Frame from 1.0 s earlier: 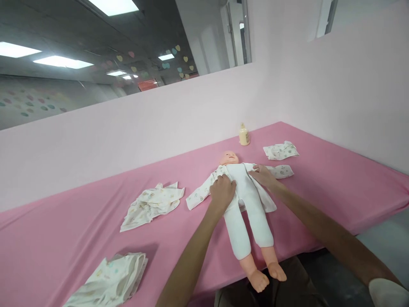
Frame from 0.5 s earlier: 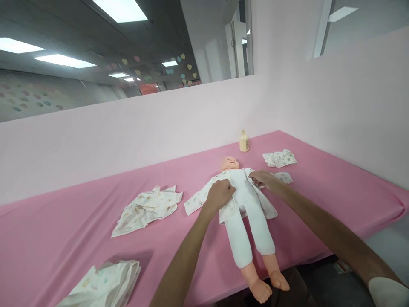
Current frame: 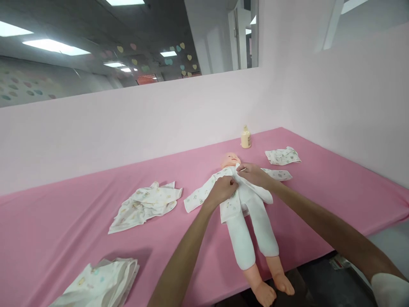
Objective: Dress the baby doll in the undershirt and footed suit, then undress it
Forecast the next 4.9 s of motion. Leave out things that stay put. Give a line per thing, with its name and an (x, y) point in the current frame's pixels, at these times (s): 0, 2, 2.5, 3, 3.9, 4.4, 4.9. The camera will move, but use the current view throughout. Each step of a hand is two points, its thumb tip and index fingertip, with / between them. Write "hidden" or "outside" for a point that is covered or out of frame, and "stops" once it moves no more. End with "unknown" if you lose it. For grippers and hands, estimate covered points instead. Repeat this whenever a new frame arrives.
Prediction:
left hand: (234, 187)/(233, 191) (228, 170)/(228, 175) (227, 169)/(228, 174) (227, 168)/(229, 172) (229, 167)/(230, 170) (230, 167)/(231, 173) (227, 168)/(225, 172)

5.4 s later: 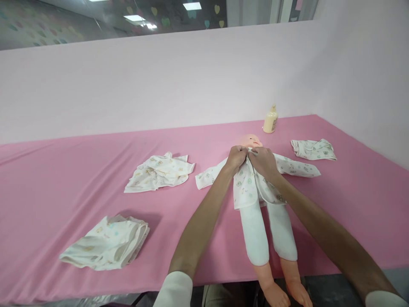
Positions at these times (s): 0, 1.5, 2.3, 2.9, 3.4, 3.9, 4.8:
left hand: (247, 150)/(245, 155) (246, 155)/(243, 157) (244, 160)/(244, 158) (248, 156)/(244, 157) stops
right hand: (251, 153)/(251, 159) (250, 154)/(250, 159) (262, 161)/(266, 161) (268, 154)/(273, 154) (266, 160)/(271, 158) (265, 160)/(272, 157) (258, 157)/(260, 158)

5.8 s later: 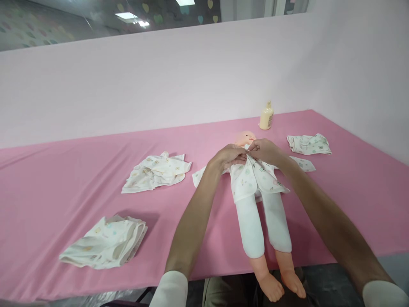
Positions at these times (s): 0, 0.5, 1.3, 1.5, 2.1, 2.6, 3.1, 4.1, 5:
white printed baby undershirt: (251, 171) (251, 172) (251, 172) (251, 172) (251, 172) (250, 172) (249, 174) (253, 163) (254, 160)
left hand: (250, 153)/(248, 156) (251, 151)/(251, 152) (250, 151)/(250, 153) (248, 152)/(250, 153) (248, 151)/(250, 154) (249, 150)/(249, 154) (247, 162)/(247, 163) (244, 169)/(244, 175) (240, 171)/(239, 174)
right hand: (250, 154)/(249, 154) (250, 154)/(250, 152) (252, 155)/(250, 153) (252, 155)/(250, 153) (250, 153)/(251, 154) (254, 153)/(252, 157) (251, 174)/(256, 168) (263, 171)/(260, 175) (266, 169)/(263, 171)

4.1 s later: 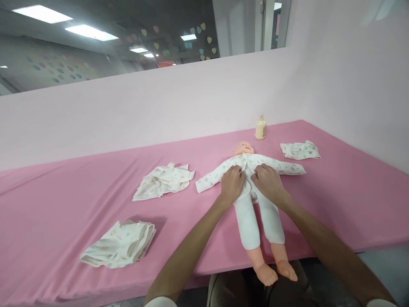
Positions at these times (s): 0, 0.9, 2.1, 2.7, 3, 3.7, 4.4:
left hand: (240, 173)/(241, 178) (237, 175)/(237, 178) (244, 175)/(246, 175) (244, 176)/(246, 177) (245, 174)/(245, 176) (248, 177)/(249, 176) (243, 176)/(245, 182)
right hand: (258, 174)/(255, 177) (258, 171)/(256, 173) (256, 173)/(253, 175) (251, 177)/(248, 179) (251, 174)/(246, 176) (249, 173)/(248, 172) (250, 177)/(245, 175)

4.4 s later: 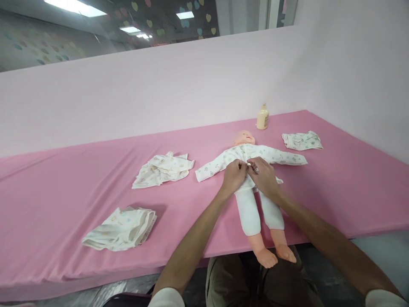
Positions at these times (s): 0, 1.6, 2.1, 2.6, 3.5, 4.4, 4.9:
white printed baby undershirt: (249, 156) (250, 162) (251, 159) (250, 154) (250, 155) (263, 154) (263, 154)
white baby pants with green print: (302, 141) (302, 141) (302, 141) (302, 141) (302, 141) (288, 125) (248, 159)
left hand: (244, 166)/(246, 171) (223, 182)/(228, 184) (232, 166)/(229, 175) (231, 158)/(227, 164) (229, 162)/(224, 172) (266, 135)/(245, 104) (150, 34)/(171, 55)
right hand: (252, 166)/(246, 164) (279, 177)/(278, 183) (274, 168)/(285, 176) (268, 157)/(273, 165) (287, 153)/(290, 160) (293, 101)/(297, 104) (338, 53)/(342, 69)

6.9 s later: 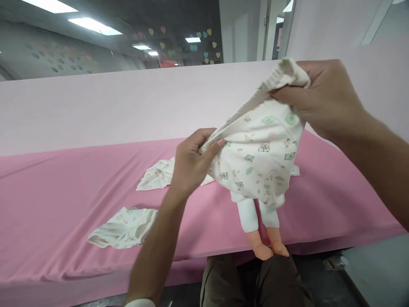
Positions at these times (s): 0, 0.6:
white baby pants with green print: (261, 147) (286, 170)
left hand: (227, 142)/(221, 140) (250, 134)/(236, 135)
right hand: (265, 97)/(270, 103) (325, 116)/(322, 103)

